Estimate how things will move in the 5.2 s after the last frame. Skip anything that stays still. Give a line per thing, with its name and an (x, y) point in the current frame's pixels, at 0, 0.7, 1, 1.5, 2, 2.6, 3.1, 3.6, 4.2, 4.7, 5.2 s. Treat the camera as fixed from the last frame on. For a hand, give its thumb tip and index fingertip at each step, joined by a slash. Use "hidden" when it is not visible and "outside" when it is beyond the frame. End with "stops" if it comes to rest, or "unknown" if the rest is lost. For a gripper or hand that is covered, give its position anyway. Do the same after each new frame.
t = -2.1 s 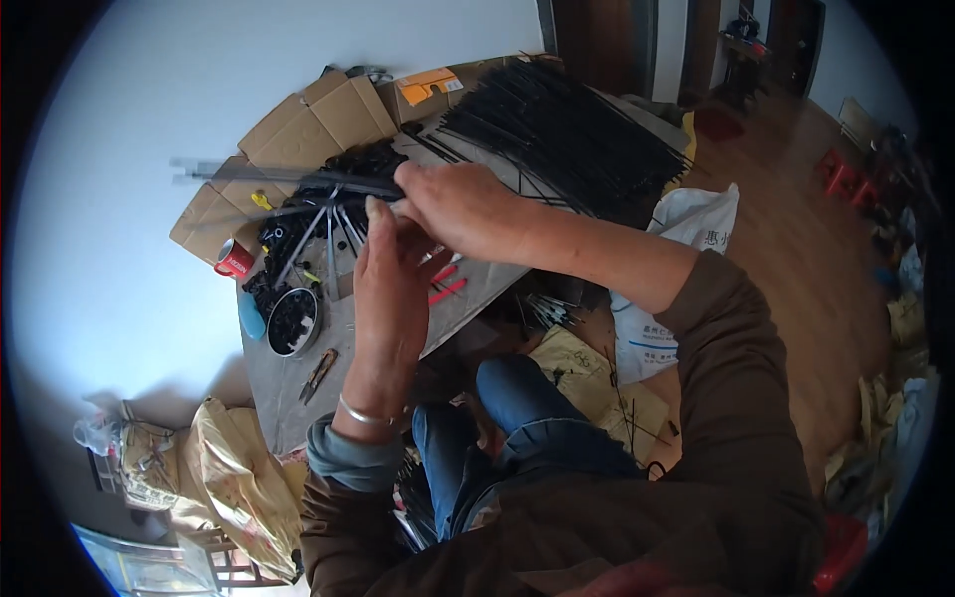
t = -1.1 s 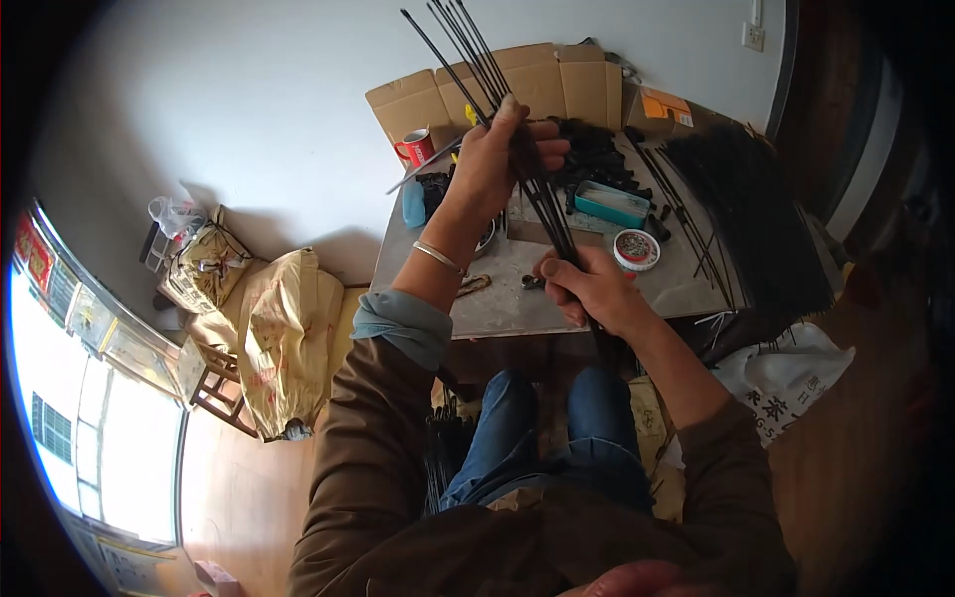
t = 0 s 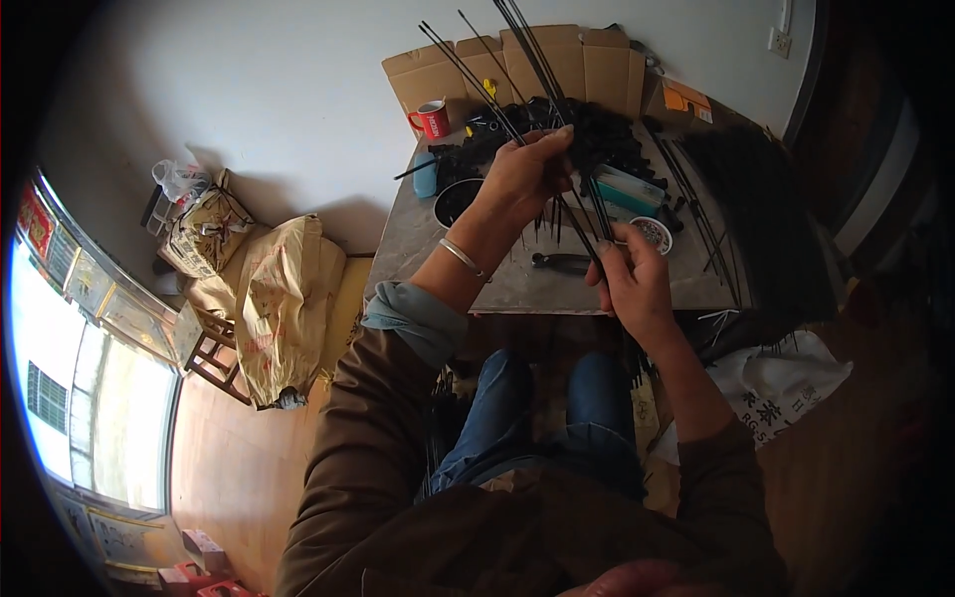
bundle of black umbrella ribs: (573, 179) (560, 185) (550, 181) (546, 193) (563, 204) (585, 212) (515, 242) (564, 265) (574, 265) (560, 265) (549, 264)
left hand: (559, 124)/(569, 139) (549, 111)/(573, 138) (542, 125)/(561, 129) (552, 150)/(575, 152) (577, 172)/(592, 169) (604, 206)/(628, 207) (528, 226)/(555, 231) (578, 282)/(592, 279) (579, 330)/(585, 269) (580, 211)/(593, 201) (561, 208)/(573, 200)
right hand: (606, 243)/(594, 236) (579, 257)/(580, 254) (612, 248)/(614, 243) (613, 267)/(615, 248) (628, 200)/(624, 200) (656, 119)/(613, 120) (535, 233)/(533, 218) (591, 175)/(570, 166) (564, 221)/(550, 230) (563, 247)/(550, 234) (566, 237)/(584, 205)

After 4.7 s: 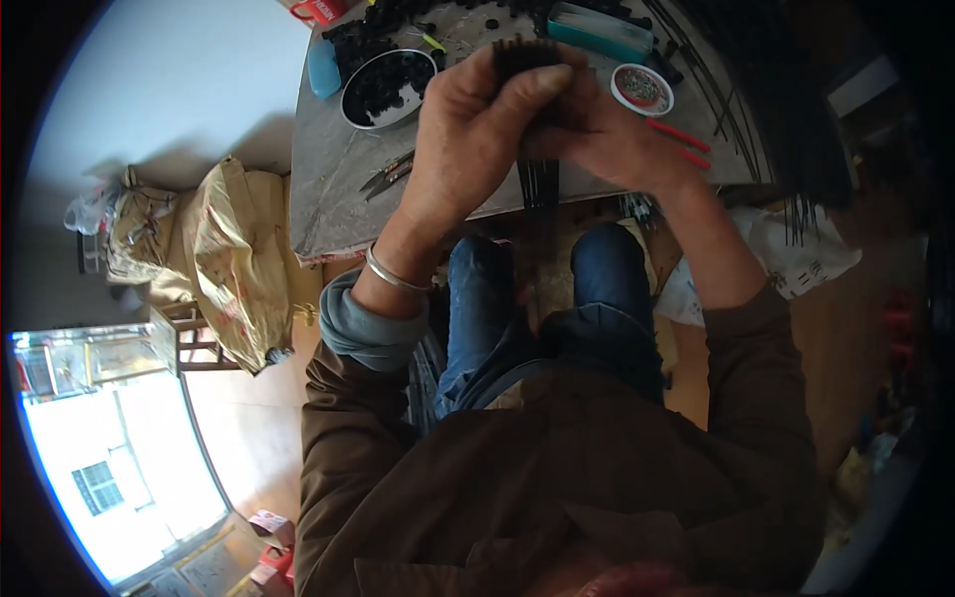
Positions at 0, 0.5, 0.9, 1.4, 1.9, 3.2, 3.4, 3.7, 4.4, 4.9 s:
bundle of black umbrella ribs: (537, 164) (515, 149) (515, 151) (508, 141) (506, 132) (521, 143) (534, 146) (539, 155) (577, 169) (551, 139)
left hand: (561, 82)/(580, 62) (525, 80)/(542, 62) (519, 64)/(537, 51) (507, 32)/(530, 21) (486, 19)/(518, 9) (534, 42)/(562, 36) (565, 58)/(586, 49) (567, 67)/(585, 56) (601, 128)/(609, 100) (577, 100)/(591, 88)
right hand: (535, 133)/(511, 113) (528, 100)/(545, 56) (534, 108)/(545, 64) (526, 124)/(539, 81) (525, 138)/(531, 92) (529, 60)/(564, 22) (502, 64)/(532, 25) (508, 60)/(531, 29) (497, 86)/(489, 56) (593, 26)/(598, 25)

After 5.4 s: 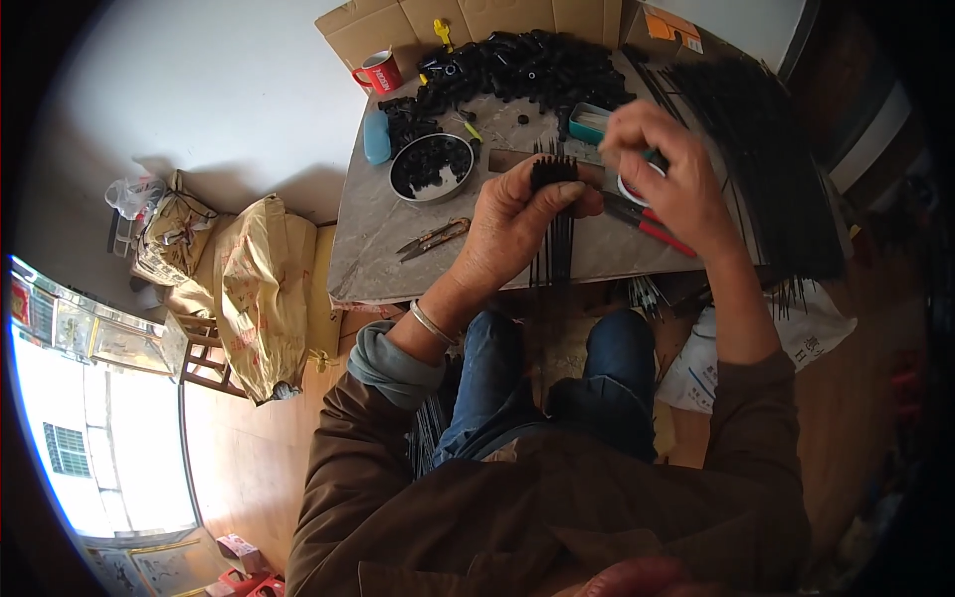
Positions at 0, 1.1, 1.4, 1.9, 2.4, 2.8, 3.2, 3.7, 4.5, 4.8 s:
bundle of black umbrella ribs: (557, 227) (565, 236) (563, 236) (559, 237) (559, 238) (559, 239) (558, 235) (559, 238) (569, 256) (566, 263)
thin metal wire: (600, 149) (601, 167) (599, 168) (592, 166) (589, 165) (582, 160) (565, 154) (545, 170) (652, 158) (676, 182)
thin metal wire: hidden hidden hidden hidden hidden hidden hidden hidden (630, 119) (599, 158)
left hand: (576, 186)/(589, 179) (588, 192)/(599, 185) (590, 194)/(608, 177) (589, 204)/(603, 179) (590, 210)/(600, 189) (591, 210)/(601, 185) (588, 202)/(593, 184) (577, 280)/(573, 213) (574, 298)/(561, 220) (571, 302)/(561, 223)
right hand: (621, 144)/(615, 138) (643, 166)/(620, 153) (630, 173)/(610, 162) (633, 172)/(614, 161) (610, 176)/(606, 167) (600, 158)/(596, 153) (572, 176)/(571, 144) (544, 152)/(542, 149) (625, 119)/(633, 117) (578, 145)/(573, 142)

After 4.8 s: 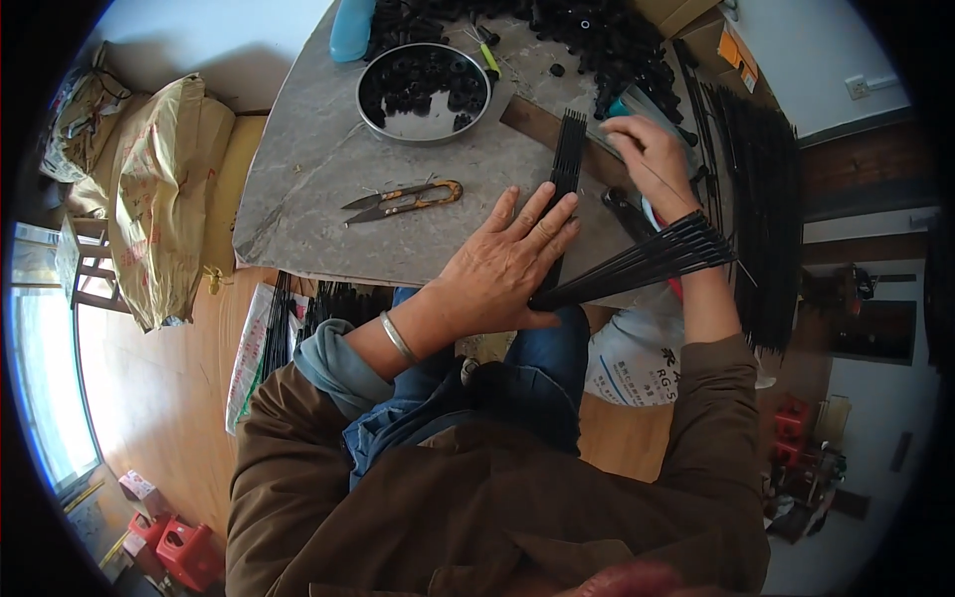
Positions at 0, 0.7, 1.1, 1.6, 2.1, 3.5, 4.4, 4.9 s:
thin metal wire: (728, 251) (741, 270) (739, 268) (736, 266) (733, 265) hidden hidden hidden
thin metal wire: (634, 158) (625, 154) (623, 154) (619, 135) (636, 153) (610, 148) (599, 143) (593, 137)
right hand: (617, 133)/(611, 125) (601, 129)/(598, 125) (610, 129)/(607, 124) (596, 121)/(592, 111) (612, 119)/(608, 112) (615, 145)/(606, 137) (607, 135)/(609, 137) (612, 138)/(609, 125)

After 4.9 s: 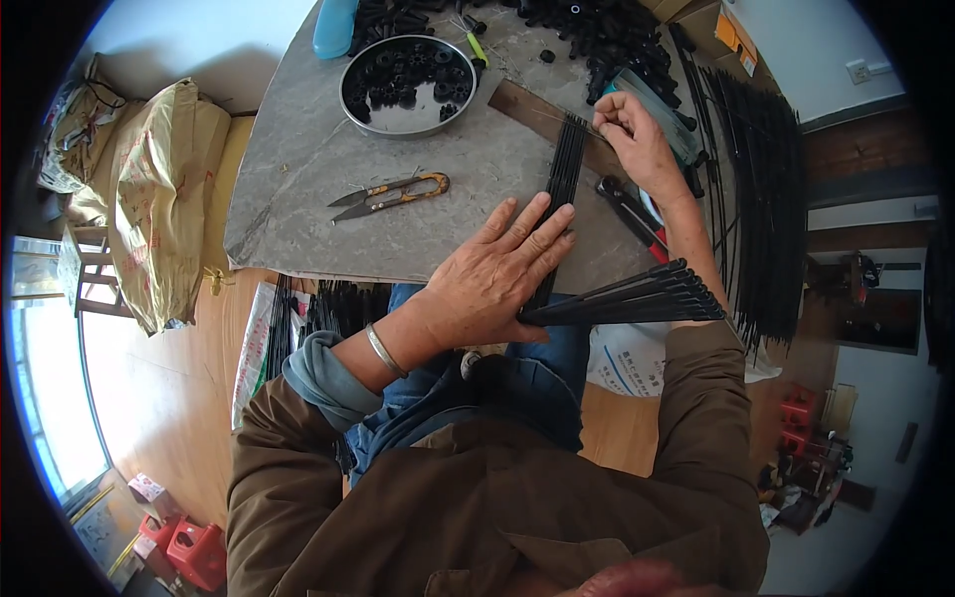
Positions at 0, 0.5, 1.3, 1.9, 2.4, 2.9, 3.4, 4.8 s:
bundle of black umbrella ribs: hidden hidden (550, 287) (563, 239) (503, 359) (471, 434) (522, 295) (535, 443)
thin metal wire: hidden hidden (708, 281) (627, 360) (565, 411) hidden hidden (562, 357)
thin metal wire: (585, 124) (580, 122) (577, 119) (574, 272) (557, 410) hidden hidden (559, 346)
right hand: (605, 123)/(601, 111) (610, 125)/(606, 113) (604, 123)/(600, 103) (548, 213)/(535, 161) (517, 386)/(505, 380) (494, 459)/(486, 432) (466, 386)/(463, 376) (600, 355)/(598, 343)

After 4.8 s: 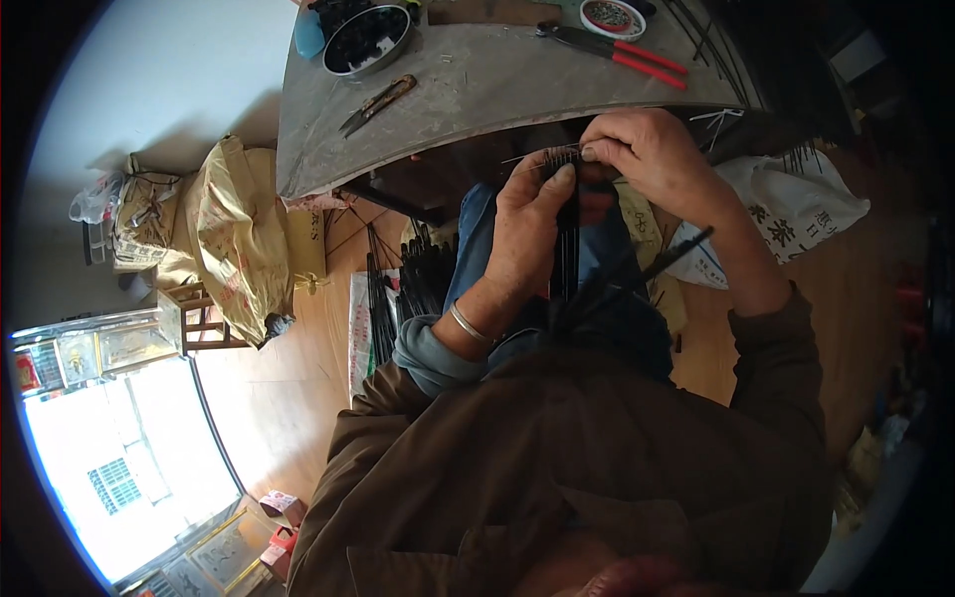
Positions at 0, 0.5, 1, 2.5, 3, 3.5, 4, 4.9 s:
bundle of black umbrella ribs: (570, 269) (562, 248) (564, 233) (577, 204) (569, 227) (542, 273) (533, 273) (533, 273)
thin metal wire: (555, 161) hidden hidden hidden hidden (538, 160) (525, 162) (529, 162)
thin metal wire: (546, 151) hidden hidden hidden hidden (535, 148) stops
black plastic umbrella runner: hidden hidden hidden hidden (480, 66) (452, 159) (443, 150) (439, 140)
left hand: (567, 169)/(578, 156) (547, 166)/(564, 151) (536, 133)/(554, 120) outside (513, 66)/(532, 76) (478, 148)/(498, 140) (471, 140)/(482, 133) (482, 136)/(488, 138)
right hand: (595, 148)/(589, 140) (607, 164)/(582, 146) (550, 200)/(527, 198) (563, 182)/(550, 177) (562, 171)/(549, 175) (526, 193)/(510, 197) (511, 202)/(499, 204) (506, 200)/(504, 198)

